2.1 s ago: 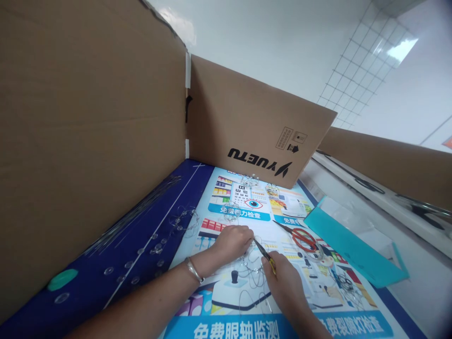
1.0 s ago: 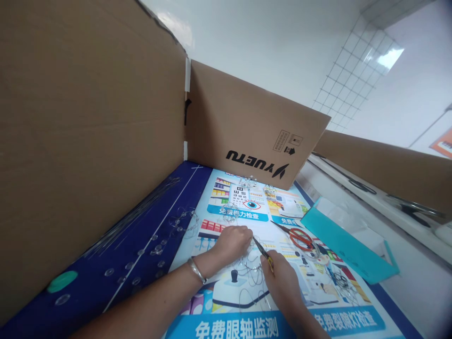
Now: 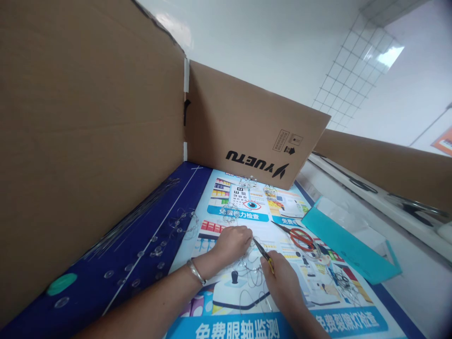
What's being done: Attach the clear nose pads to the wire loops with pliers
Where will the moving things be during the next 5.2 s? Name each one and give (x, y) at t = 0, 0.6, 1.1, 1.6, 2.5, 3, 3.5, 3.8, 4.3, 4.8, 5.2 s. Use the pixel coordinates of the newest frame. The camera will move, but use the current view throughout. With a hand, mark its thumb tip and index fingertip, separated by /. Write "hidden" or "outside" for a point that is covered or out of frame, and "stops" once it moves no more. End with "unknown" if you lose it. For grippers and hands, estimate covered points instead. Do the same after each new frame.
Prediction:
left hand: (249, 238)/(247, 241) (249, 238)/(246, 242) (248, 238)/(246, 242) (249, 239)/(246, 242) (248, 238)/(246, 241) (248, 237)/(245, 241) (248, 237)/(245, 242) (248, 238)/(245, 242) (248, 240)/(246, 243) (246, 242)/(246, 244) (242, 245)/(247, 245)
right hand: (266, 259)/(266, 262) (266, 257)/(267, 264) (266, 255)/(267, 263) (268, 256)/(268, 258) (268, 256)/(270, 261) (266, 255)/(269, 265) (266, 254)/(270, 265) stops

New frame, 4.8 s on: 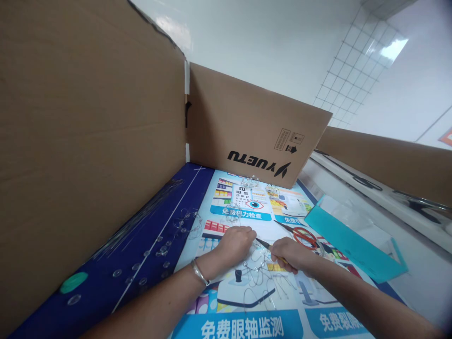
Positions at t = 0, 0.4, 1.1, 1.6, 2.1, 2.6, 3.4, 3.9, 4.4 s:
left hand: (249, 241)/(250, 243) (245, 244)/(250, 244) (245, 246)/(250, 246) (250, 242)/(252, 245) (251, 241)/(253, 244) (250, 240)/(253, 242) (249, 242)/(253, 245) (246, 249)/(240, 252) (243, 254)/(237, 258)
right hand: (271, 249)/(275, 262) (271, 250)/(276, 259) (272, 250)/(276, 256) (276, 257)/(278, 258) (279, 245)/(278, 245) (271, 242)/(276, 249) (269, 246)/(273, 252) (270, 250)/(274, 253) (270, 252)/(274, 254)

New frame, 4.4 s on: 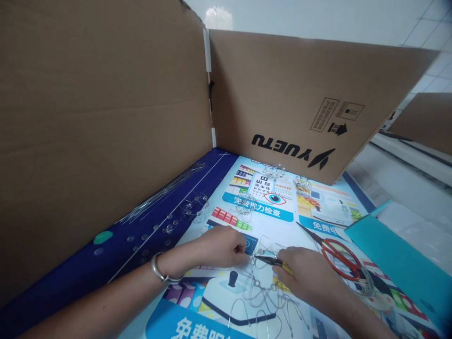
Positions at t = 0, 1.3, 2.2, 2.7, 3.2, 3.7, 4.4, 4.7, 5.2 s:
left hand: (242, 257)/(235, 260) (243, 257)/(236, 260) (243, 256)/(235, 259) (243, 257)/(238, 260) (241, 260)/(247, 255) stops

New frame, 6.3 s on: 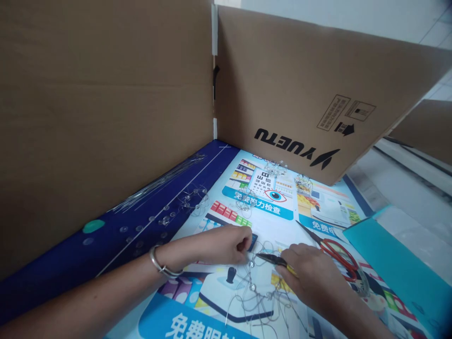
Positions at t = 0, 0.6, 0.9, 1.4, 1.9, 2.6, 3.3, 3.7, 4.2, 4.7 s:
yellow-handled needle-nose pliers: (283, 263) (280, 265) (281, 267) (281, 269) (281, 271) (278, 269) (281, 262) (282, 261) stops
left hand: (244, 260)/(245, 252) (244, 264)/(247, 254) (243, 265)/(246, 255) (244, 258)/(248, 259) (246, 266)/(249, 257) (246, 268)/(251, 258) (246, 266)/(241, 262) (247, 281)/(247, 272) (248, 271)/(249, 262) (250, 266)/(247, 259)
right hand: (282, 266)/(286, 268) (280, 265)/(286, 273) (279, 267)/(286, 273) (279, 271)/(285, 276) (279, 273)/(286, 278) (277, 272)/(282, 274) (279, 266)/(284, 269) (280, 265)/(285, 267) (284, 261)/(287, 264) (282, 261)/(285, 262)

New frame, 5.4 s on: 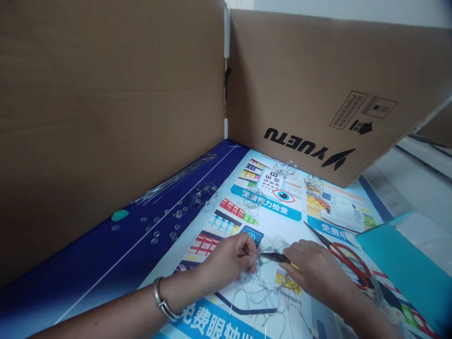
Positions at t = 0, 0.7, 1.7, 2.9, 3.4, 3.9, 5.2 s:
yellow-handled needle-nose pliers: (287, 260) (287, 262) (288, 269) hidden hidden (305, 238) (305, 238)
wire loop assembly with clear nose pads: (268, 288) (268, 292) (268, 294) (269, 293) (270, 298) (270, 298) (267, 301)
left hand: (254, 260)/(255, 257) (254, 263)/(254, 260) (254, 266)/(255, 262) (254, 268)/(254, 266) (255, 269)/(255, 266) (256, 271)/(255, 268) (257, 269)/(253, 264)
right hand: (285, 263)/(289, 264) (286, 266)/(291, 269) (286, 271)/(291, 273) (281, 248)/(282, 251) (282, 251)/(279, 250) (279, 253)/(281, 252) (271, 260)/(271, 265)

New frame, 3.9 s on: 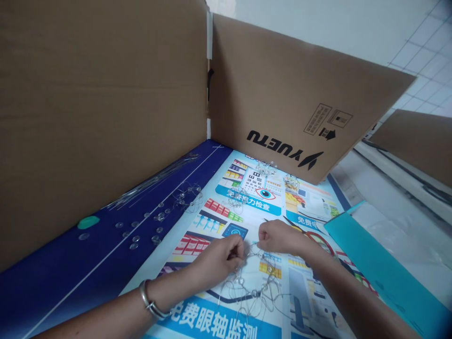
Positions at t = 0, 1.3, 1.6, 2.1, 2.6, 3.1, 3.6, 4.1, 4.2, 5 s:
left hand: (241, 262)/(241, 259) (243, 260)/(239, 256) (242, 261)/(239, 256) (241, 261)/(240, 257) (240, 262)/(241, 258) (242, 260)/(242, 261) (247, 256)/(244, 253) (248, 249)/(245, 253) (246, 249)/(246, 252) (246, 250)/(247, 243)
right hand: (262, 244)/(264, 244) (255, 250)/(255, 255) (253, 253)/(254, 260) (252, 254)/(252, 261) (253, 252)/(252, 259) (254, 250)/(253, 250) (249, 248)/(250, 244) (251, 249)/(251, 244) (252, 255)/(250, 245) (251, 257)/(250, 250)

